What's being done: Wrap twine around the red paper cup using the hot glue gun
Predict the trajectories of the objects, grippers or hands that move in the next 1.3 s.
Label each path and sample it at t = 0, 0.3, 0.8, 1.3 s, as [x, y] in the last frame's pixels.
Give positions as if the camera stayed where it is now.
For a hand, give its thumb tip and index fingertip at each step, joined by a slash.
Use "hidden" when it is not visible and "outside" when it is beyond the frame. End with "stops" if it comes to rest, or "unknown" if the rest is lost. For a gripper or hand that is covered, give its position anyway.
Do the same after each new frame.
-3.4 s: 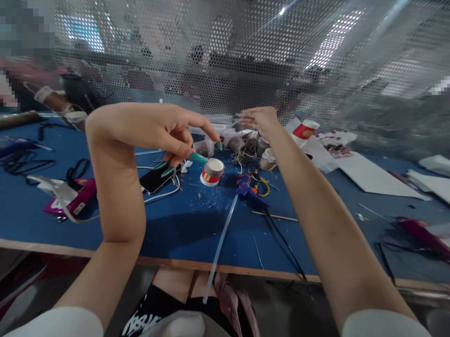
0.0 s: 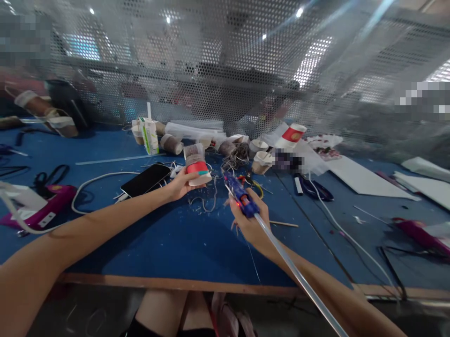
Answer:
red paper cup partly wrapped in twine: [198, 170] [201, 172] [204, 175] [205, 175]
left hand: [203, 173]/[197, 166] [207, 185]/[200, 165] [210, 188]/[202, 168] [209, 189]/[202, 169]

